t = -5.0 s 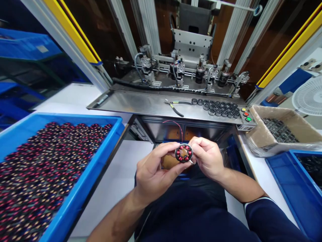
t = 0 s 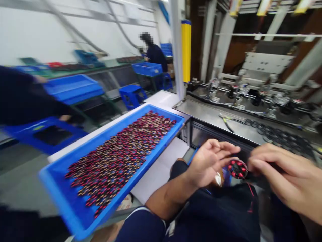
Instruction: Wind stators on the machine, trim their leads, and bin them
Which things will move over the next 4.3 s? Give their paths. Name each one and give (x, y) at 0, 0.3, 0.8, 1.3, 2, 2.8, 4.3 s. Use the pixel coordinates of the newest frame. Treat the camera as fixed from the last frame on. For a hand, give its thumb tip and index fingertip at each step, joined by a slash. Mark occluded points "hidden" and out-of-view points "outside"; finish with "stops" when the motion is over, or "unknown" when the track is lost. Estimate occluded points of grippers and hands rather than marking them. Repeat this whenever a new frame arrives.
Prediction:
red-wound stator: (237, 169) (242, 169) (238, 158) (241, 162) (241, 169) (240, 171) (235, 166)
left hand: (219, 158)/(220, 150) (233, 158)/(246, 173) (241, 169)/(231, 156) (241, 177)/(236, 162) (243, 181)/(237, 159) (228, 176)/(242, 163) (238, 175)/(236, 157)
right hand: (252, 161)/(252, 168) (253, 164)/(251, 170) (247, 163)/(249, 172) (254, 173)/(234, 171) (246, 177)/(253, 167) (251, 161)/(249, 169) (259, 174)/(246, 162)

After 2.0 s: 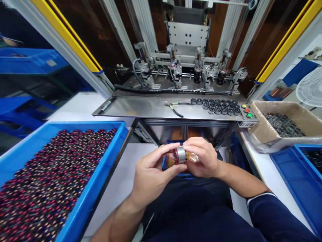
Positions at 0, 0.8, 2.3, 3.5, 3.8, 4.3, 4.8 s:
red-wound stator: (180, 156) (177, 160) (172, 157) (137, 157) (136, 160) (146, 156) (158, 157)
green-handled wire cutters: (173, 107) (173, 107) (173, 107) (173, 107) (174, 106) (183, 162) (183, 171)
left hand: (184, 166)/(177, 147) (175, 167)/(176, 152) (178, 165)/(171, 148) (144, 165)/(119, 152) (144, 168)/(131, 166) (151, 163)/(142, 156) (161, 165)/(157, 155)
right hand: (186, 161)/(184, 152) (176, 149)/(185, 153) (187, 157)/(173, 152) (171, 114)/(174, 102) (175, 111)/(176, 106) (185, 180)/(178, 153) (186, 183)/(173, 163)

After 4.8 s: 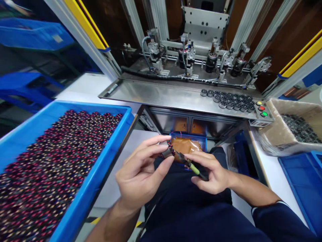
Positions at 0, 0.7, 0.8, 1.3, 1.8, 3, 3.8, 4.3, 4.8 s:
red-wound stator: (167, 149) (171, 156) (171, 156) (171, 159) (174, 162) (168, 155) (168, 155) (166, 156) (137, 161)
green-handled wire cutters: (193, 168) (194, 169) (193, 169) (195, 169) (195, 167) (198, 176) (197, 173) (203, 160) (204, 160)
left hand: (169, 158)/(166, 148) (170, 163)/(170, 156) (170, 164)/(171, 157) (172, 165)/(169, 153) (174, 165)/(173, 155) (164, 161)/(157, 158) (163, 163)/(159, 155) (161, 155)/(166, 157) (131, 173)/(134, 137)
right hand: (193, 179)/(183, 158) (196, 178)/(183, 155) (196, 178)/(183, 157) (199, 178)/(186, 154) (199, 177)/(187, 155) (210, 203)/(187, 168) (206, 195)/(183, 167) (208, 183)/(194, 155) (207, 178)/(197, 154)

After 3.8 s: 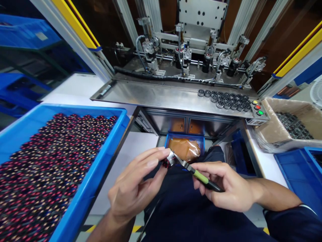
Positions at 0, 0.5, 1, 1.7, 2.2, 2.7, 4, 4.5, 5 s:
red-wound stator: (169, 159) (166, 159) (136, 166) (145, 172) outside hidden hidden hidden hidden
green-handled wire cutters: (198, 175) (203, 162) (204, 160) (201, 157) (173, 87) (162, 94) (159, 96) (159, 96) hidden
left hand: (163, 166)/(159, 160) (160, 159)/(166, 161) (131, 180)/(131, 141) (148, 185)/(136, 157) (24, 236)/(3, 218) (87, 180)/(100, 167) unknown
right hand: (208, 196)/(184, 170) (209, 184)/(194, 157) (208, 179)/(197, 155) (202, 176)/(192, 153) (173, 97)/(173, 88) (161, 97)/(161, 93) unknown

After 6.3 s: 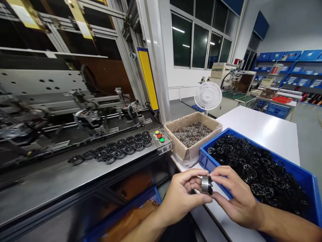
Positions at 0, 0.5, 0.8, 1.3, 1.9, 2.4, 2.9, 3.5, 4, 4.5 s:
steel stator core: (205, 185) (205, 188) (201, 189) (204, 186) (189, 182) (202, 183) (205, 187) (204, 188) (79, 172) (68, 162)
black plastic end cap: (210, 186) (211, 190) (208, 192) (204, 188) (187, 185) (197, 184) (200, 188) hidden hidden hidden
black plastic end cap: hidden hidden hidden hidden hidden (214, 186) (210, 188) (209, 189) hidden hidden
left hand: (214, 204)/(209, 175) (212, 207)/(209, 178) (206, 206)/(204, 180) (203, 191)/(205, 177) (198, 186)/(197, 169) (211, 199)/(208, 175) (214, 207)/(209, 176) (214, 203)/(213, 176) (90, 173)/(91, 166) (78, 157)/(75, 161)
right hand: (217, 190)/(211, 180) (216, 196)/(210, 186) (212, 201)/(208, 189) (203, 194)/(202, 168) (230, 158)/(226, 156) (217, 182)/(212, 182) (216, 194)/(211, 184) (214, 196)/(208, 188) unknown

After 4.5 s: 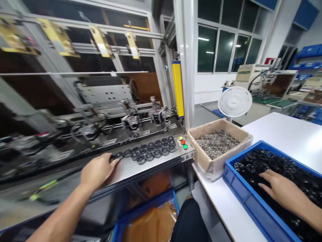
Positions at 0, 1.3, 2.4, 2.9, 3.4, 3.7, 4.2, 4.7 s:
steel stator core: hidden (222, 145) (241, 219) (234, 213) (229, 211) (227, 209) (243, 227) (239, 227)
black plastic end cap: hidden hidden (250, 225) (238, 220) (223, 212) (221, 208) (236, 224) (234, 225)
left hand: (121, 155)/(119, 157) (225, 150)/(223, 148) outside/(245, 207) (237, 221)/(240, 204) (239, 225)/(236, 200) (236, 224)/(234, 196) outside/(248, 214) outside/(246, 213)
right hand: (262, 183)/(259, 179) (263, 177)/(256, 173) (256, 235)/(249, 215) (252, 197)/(253, 185) (268, 186)/(259, 180) (264, 173)/(260, 172) (261, 228)/(251, 221) outside/(249, 223)

